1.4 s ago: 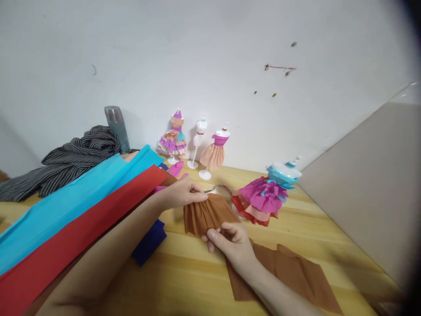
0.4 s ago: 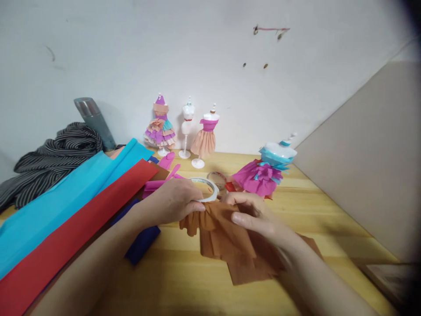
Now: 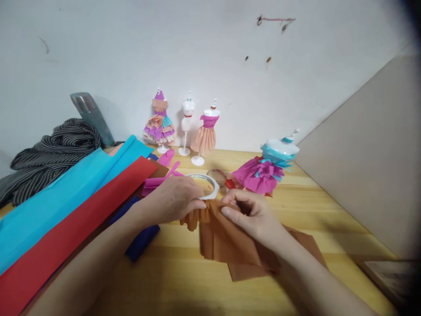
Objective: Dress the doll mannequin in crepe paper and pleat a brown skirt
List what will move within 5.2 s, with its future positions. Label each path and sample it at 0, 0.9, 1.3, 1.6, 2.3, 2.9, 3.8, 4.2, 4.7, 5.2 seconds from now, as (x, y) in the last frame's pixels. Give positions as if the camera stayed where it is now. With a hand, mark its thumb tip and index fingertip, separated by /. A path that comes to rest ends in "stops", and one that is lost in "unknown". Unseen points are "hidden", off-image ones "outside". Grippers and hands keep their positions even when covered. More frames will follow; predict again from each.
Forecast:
white tape roll: (203, 186) (206, 192) (207, 192) (203, 188) (207, 197) (202, 187) (201, 189) (201, 189) (201, 191) (203, 194)
left hand: (205, 203)/(194, 207) (209, 209)/(195, 216) (209, 210)/(195, 214) (211, 208)/(199, 214) (204, 220)/(204, 213) (205, 202)/(195, 205) (207, 209)/(197, 211) stops
right hand: (220, 209)/(225, 213) (218, 208)/(224, 218) (219, 206)/(230, 218) (214, 202)/(229, 209) (216, 205)/(212, 205) (216, 204)/(223, 210) (215, 211)/(213, 211) (216, 208)/(213, 210) (216, 211)/(213, 215) (214, 215)/(209, 219)

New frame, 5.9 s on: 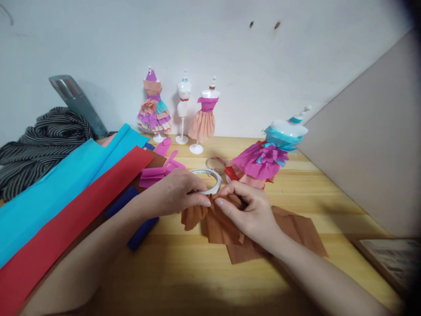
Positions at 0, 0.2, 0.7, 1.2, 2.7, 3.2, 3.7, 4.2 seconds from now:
left hand: (209, 202)/(199, 204) (210, 203)/(199, 205) (212, 202)/(196, 206) (207, 203)/(192, 206) (206, 203)/(192, 206) (204, 199)/(190, 204) (205, 201)/(187, 203) (207, 206)/(187, 212)
right hand: (217, 199)/(220, 203) (216, 199)/(220, 205) (213, 197)/(234, 205) (205, 201)/(226, 200) (209, 206)/(206, 209) (209, 202)/(206, 200) (211, 199)/(212, 201) (208, 199)/(223, 202)

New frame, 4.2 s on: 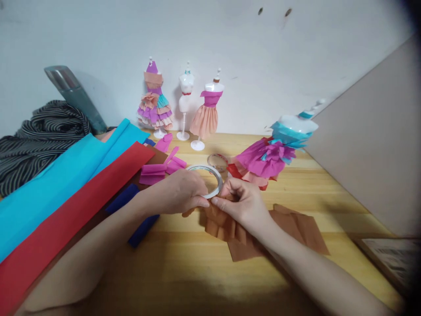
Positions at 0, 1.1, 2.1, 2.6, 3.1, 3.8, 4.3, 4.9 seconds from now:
pleated brown crepe paper strip: (218, 221) (207, 218) (234, 214) (232, 214) (230, 216) (231, 217) (203, 209) (201, 214)
white tape roll: (204, 182) hidden (210, 168) (211, 166) (212, 169) (209, 172) (198, 182) (186, 177)
left hand: (209, 204)/(189, 210) (208, 182)/(193, 203) (224, 192)/(197, 197) (223, 198)/(205, 190) (224, 203)/(204, 194) (228, 203)/(209, 198) (195, 197)/(186, 197) (185, 192)/(176, 193)
right hand: (211, 197)/(226, 200) (211, 199)/(216, 209) (230, 189)/(233, 189) (227, 195)/(220, 195) (223, 196)/(224, 203) (223, 188)/(239, 200) (215, 197)/(220, 209) (204, 192)/(208, 208)

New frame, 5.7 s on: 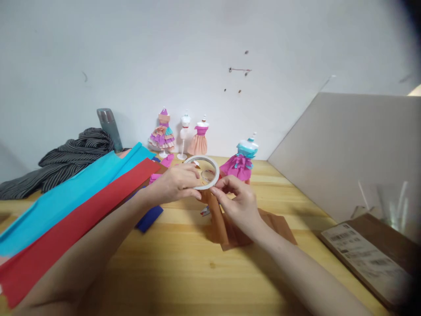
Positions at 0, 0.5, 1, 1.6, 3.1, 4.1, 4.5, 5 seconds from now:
pleated brown crepe paper strip: (216, 215) (205, 234) (208, 241) (207, 230) (211, 229) (216, 225) (214, 221) (213, 214)
white tape roll: (201, 172) (195, 194) (196, 200) (194, 197) (187, 201) (199, 200) stops
small dark thread snips: (205, 211) hidden hidden hidden (209, 208) (219, 194) (214, 191) (212, 193)
left hand: (205, 197)/(201, 192) (199, 223)/(192, 216) (202, 227)/(195, 221) (200, 221)/(192, 218) (175, 220)/(184, 217) (198, 225)/(201, 216) stops
right hand: (214, 187)/(219, 194) (207, 210)/(217, 217) (211, 216)/(216, 219) (217, 208)/(218, 214) (219, 206)/(212, 209) (220, 198)/(220, 198) (216, 192)/(208, 196) (214, 193)/(205, 197)

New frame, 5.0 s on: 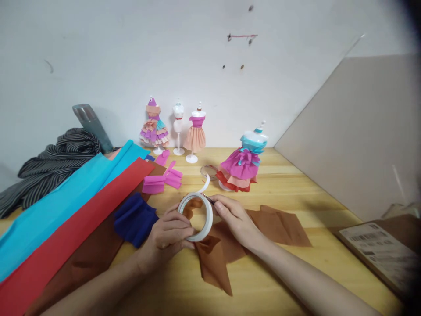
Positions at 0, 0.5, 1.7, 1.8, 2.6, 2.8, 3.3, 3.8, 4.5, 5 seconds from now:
pleated brown crepe paper strip: (210, 250) (209, 242) (211, 248) (211, 248) (211, 236) (214, 230) stops
white tape roll: (195, 217) (193, 213) (198, 220) (198, 220) (192, 213) (189, 213) (198, 224) (200, 226) (196, 222) (194, 221)
small dark thread snips: (211, 200) (210, 196) (211, 201) (211, 201) (212, 193) (211, 197) (206, 193) stops
left hand: (196, 249)/(197, 234) (193, 244)/(197, 231) (198, 253)/(198, 239) (198, 251)/(198, 240) (193, 235)/(193, 231) (183, 230)/(191, 229) (186, 242)/(194, 238) (188, 242)/(196, 238) (186, 242)/(194, 237) (184, 239)/(194, 236)
right hand: (213, 202)/(203, 205) (214, 200)/(206, 203) (212, 203)/(210, 215) (212, 203)/(207, 213) (213, 194)/(209, 203) (209, 200)/(206, 202) (216, 202)/(210, 207) (214, 199)/(219, 209) (212, 206)/(207, 212) (220, 199)/(219, 208)

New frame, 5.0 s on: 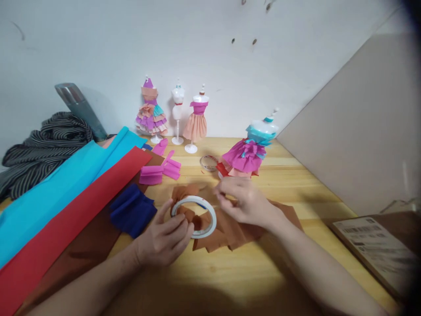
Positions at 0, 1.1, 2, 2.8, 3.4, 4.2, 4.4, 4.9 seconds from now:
pleated brown crepe paper strip: (216, 228) (211, 222) (210, 216) (206, 204) (194, 198) (197, 199) stops
white tape roll: (193, 217) (197, 186) (197, 186) hidden hidden hidden hidden hidden
left hand: (183, 233)/(192, 229) (198, 203)/(190, 205) (203, 201)/(197, 203) (195, 179)/(190, 185) (198, 176)/(190, 183) stops
right hand: (221, 194)/(220, 203) (213, 196)/(211, 198) (207, 201)/(215, 204) (232, 186)/(232, 185) (198, 203)/(210, 213) (213, 191)/(216, 211) (201, 199)/(215, 220) (203, 206)/(209, 215)

